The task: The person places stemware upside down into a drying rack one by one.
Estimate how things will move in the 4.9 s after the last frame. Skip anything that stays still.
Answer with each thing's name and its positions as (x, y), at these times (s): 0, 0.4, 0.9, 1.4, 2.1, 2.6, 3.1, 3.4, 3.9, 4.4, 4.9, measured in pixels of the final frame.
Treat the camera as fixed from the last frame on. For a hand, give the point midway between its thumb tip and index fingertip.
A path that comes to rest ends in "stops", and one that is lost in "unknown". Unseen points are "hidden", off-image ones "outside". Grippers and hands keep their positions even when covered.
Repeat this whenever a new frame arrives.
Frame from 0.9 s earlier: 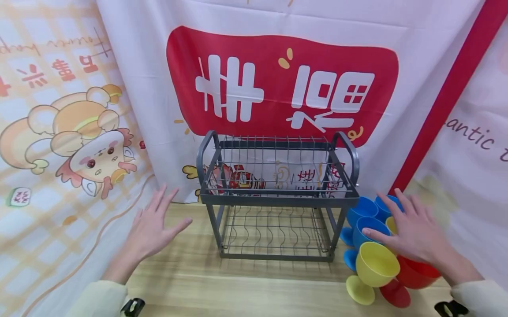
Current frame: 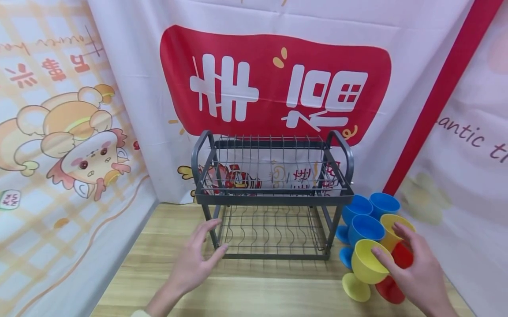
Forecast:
pale yellow plastic goblet: (367, 269) (367, 269) (367, 269) (363, 268) (328, 255) (296, 255) (289, 256) (284, 254) (281, 251) (281, 244) (277, 227)
left hand: (221, 231) (248, 241) (271, 243) (287, 245) (280, 245) (270, 243) (268, 246) (267, 244) (267, 241) (262, 236) (254, 229)
right hand: (379, 235) (372, 243) (367, 252) (362, 260) (321, 251) (285, 253) (278, 256) (274, 255) (271, 250) (273, 245) (284, 228)

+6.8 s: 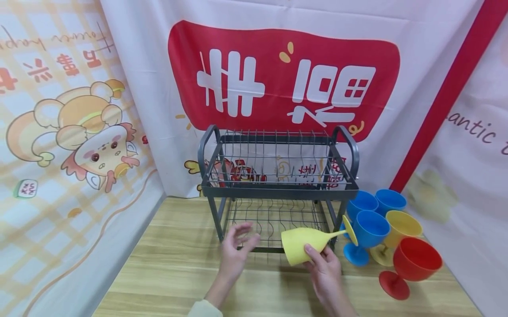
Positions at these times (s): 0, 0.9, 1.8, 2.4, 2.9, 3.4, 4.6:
pale yellow plastic goblet: (311, 242) (356, 238) (403, 170) (381, 137) (325, 125) (318, 130) (315, 131)
left hand: (250, 228) (207, 166) stops
right hand: (304, 240) (351, 231) (390, 168) (366, 137) (316, 126) (310, 130) (307, 133)

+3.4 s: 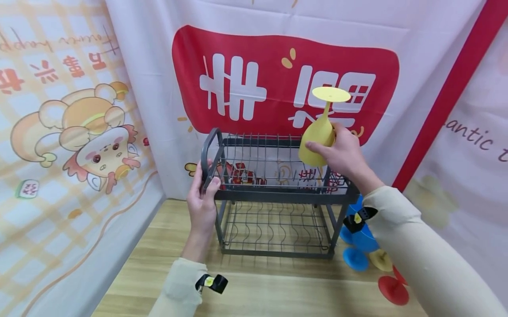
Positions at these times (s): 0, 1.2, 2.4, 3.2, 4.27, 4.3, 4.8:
pale yellow plastic goblet: (320, 135) (316, 135) (320, 147) stops
red plastic goblet: (398, 282) (398, 282) (398, 282) (398, 282) (398, 282) (398, 282) (401, 257)
right hand: (312, 134) (308, 137) (338, 145) (407, 204) (419, 261) (419, 262) (408, 265)

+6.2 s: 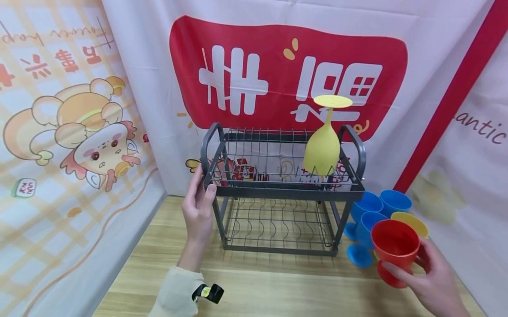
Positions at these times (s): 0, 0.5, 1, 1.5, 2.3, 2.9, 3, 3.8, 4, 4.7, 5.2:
red plastic goblet: (395, 249) (364, 241) (334, 240) (313, 240) (306, 245) (305, 243) (304, 242) (298, 237) (295, 235) (296, 239) (297, 240)
left hand: (203, 175) (208, 197) (260, 219) (288, 230) (292, 237) (282, 235) (280, 234) (271, 233) (269, 234) (268, 242) (269, 248)
right hand: (390, 245) (358, 240) (325, 241) (302, 242) (295, 247) (303, 246) (305, 245) (302, 241) (300, 240) (298, 237) (293, 236)

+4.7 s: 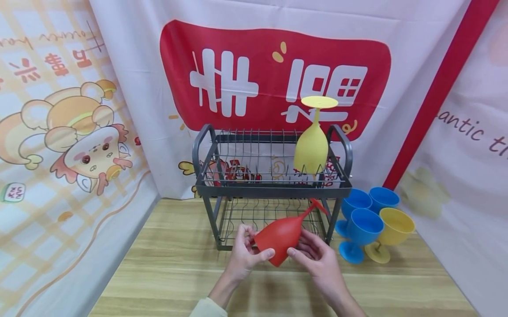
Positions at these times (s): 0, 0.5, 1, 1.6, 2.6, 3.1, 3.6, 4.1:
red plastic goblet: (286, 235) (286, 236) (289, 239) (324, 240) (379, 209) (395, 174) (375, 153) (332, 142)
left hand: (261, 240) (262, 246) (262, 243) (197, 194) (198, 162) stops
right hand: (289, 234) (285, 234) (289, 232) (322, 235) (375, 206) (390, 174) (368, 154) (327, 141)

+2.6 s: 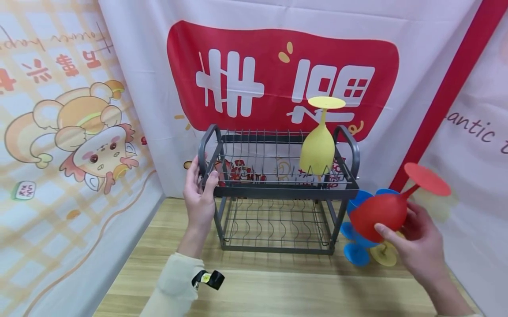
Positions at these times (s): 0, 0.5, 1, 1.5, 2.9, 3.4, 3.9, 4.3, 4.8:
red plastic goblet: (387, 211) (404, 175) (383, 155) (339, 142) (278, 135) (275, 142) stops
right hand: (382, 208) (398, 176) (376, 155) (334, 142) (274, 139) (272, 148) stops

